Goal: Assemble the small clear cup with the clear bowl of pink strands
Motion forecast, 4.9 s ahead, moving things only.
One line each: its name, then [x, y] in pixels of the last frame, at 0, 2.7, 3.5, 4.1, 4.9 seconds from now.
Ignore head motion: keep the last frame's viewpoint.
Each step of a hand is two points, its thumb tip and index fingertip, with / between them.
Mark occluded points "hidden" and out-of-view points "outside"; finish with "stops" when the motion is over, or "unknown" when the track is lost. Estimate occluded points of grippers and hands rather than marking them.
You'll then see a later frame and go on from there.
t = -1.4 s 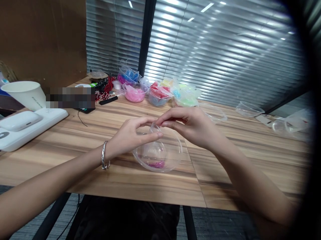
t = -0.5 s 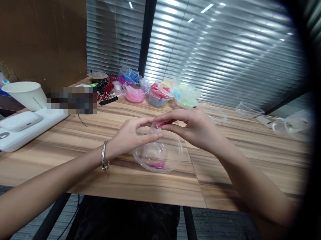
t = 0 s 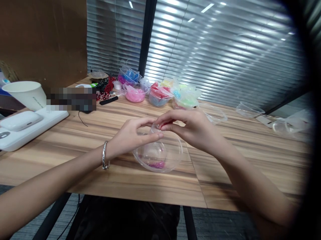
small clear cup: [154, 133] [150, 134] [151, 137] [151, 137] [143, 124]
clear plastic bowl: [158, 150] [158, 146] [159, 145] [159, 146] [157, 141]
bunch of pink strands: [157, 164] [150, 161] [154, 162] [153, 160] [155, 125]
left hand: [164, 136]/[164, 125] [162, 137]/[160, 121] [163, 141]/[161, 125] [162, 139]/[162, 125] [153, 120]/[150, 114]
right hand: [164, 127]/[155, 125] [159, 156]/[143, 160] [157, 163]/[150, 169] [154, 163]/[151, 168] [154, 127]/[154, 130]

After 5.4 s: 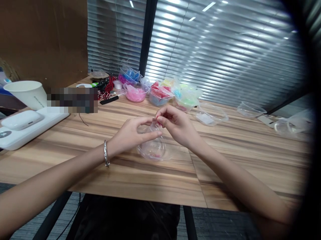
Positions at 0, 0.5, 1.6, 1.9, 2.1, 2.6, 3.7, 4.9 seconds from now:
bunch of pink strands: [158, 121] [155, 124] [160, 124] [162, 122] [162, 123] [161, 125] [161, 126] hidden
right hand: [157, 117]/[157, 119] [158, 122]/[154, 122] [163, 125]/[152, 122] [163, 127]/[156, 124] [163, 127]/[156, 124] [163, 126]/[155, 121] [165, 126]/[160, 129] [161, 128]/[155, 130]

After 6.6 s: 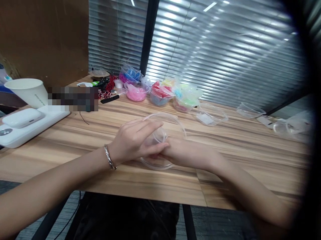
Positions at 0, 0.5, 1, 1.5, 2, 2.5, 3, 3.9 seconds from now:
small clear cup: [154, 138] [154, 137] [154, 137] [152, 131] [150, 130] [152, 134] stops
left hand: [165, 146]/[163, 126] [165, 145]/[162, 126] [164, 143]/[162, 125] [162, 134]/[159, 118] [162, 130]/[159, 117] [164, 134]/[161, 122] stops

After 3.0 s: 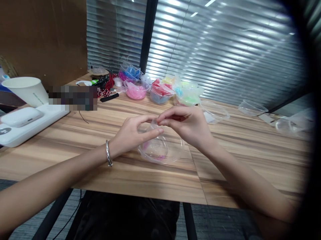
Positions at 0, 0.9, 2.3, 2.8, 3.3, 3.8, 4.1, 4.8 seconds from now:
bunch of pink strands: [145, 145] [146, 145] [146, 145] [146, 146] [146, 146] [147, 147] [146, 147] [143, 136]
left hand: [163, 132]/[162, 121] [164, 131]/[163, 121] [165, 132]/[164, 123] [164, 132]/[164, 124] [165, 133]/[164, 125] [165, 133]/[166, 123] [165, 133]/[164, 123] [162, 139]/[162, 106]
right hand: [160, 121]/[157, 122] [161, 122]/[156, 123] [167, 123]/[150, 117] [170, 122]/[154, 118] [164, 124]/[152, 117] [166, 120]/[157, 108] [165, 119]/[153, 115] [161, 141]/[160, 148]

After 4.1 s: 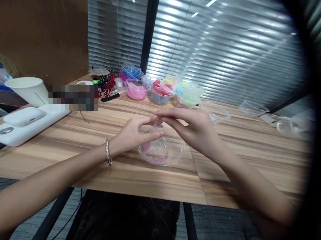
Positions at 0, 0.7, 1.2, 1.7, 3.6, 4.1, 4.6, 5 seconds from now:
clear plastic bowl: [161, 144] [159, 137] [160, 135] [156, 132] [158, 132] [158, 132] [159, 134] [157, 131]
bunch of pink strands: [147, 147] [144, 135] [146, 138] [144, 137] [144, 138] [146, 140] [148, 143] [145, 138]
left hand: [165, 133]/[165, 123] [163, 138]/[162, 105] [162, 144]/[156, 109] [160, 141]/[155, 108] [161, 139]/[165, 111] [163, 141]/[169, 113] [165, 144]/[174, 116] [160, 139]/[166, 110]
right hand: [165, 119]/[154, 115] [161, 141]/[160, 147] [160, 144]/[155, 152] [154, 145]/[152, 153] [154, 147]/[150, 154] [151, 144]/[140, 140] [149, 146]/[140, 142] [151, 143]/[141, 144]

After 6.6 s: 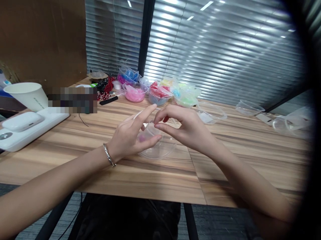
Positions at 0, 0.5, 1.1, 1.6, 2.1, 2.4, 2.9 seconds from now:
clear plastic bowl: [157, 137] [157, 137] [156, 134] [158, 133] [160, 144] stops
bunch of pink strands: [142, 139] [142, 138] [142, 138] [143, 139] [141, 137] [144, 141] [148, 148]
left hand: [160, 138]/[157, 106] [160, 138]/[157, 106] [158, 137]/[156, 105] [160, 141]/[161, 109] [158, 135]/[152, 104] [161, 139]/[156, 109] [163, 131]/[157, 110]

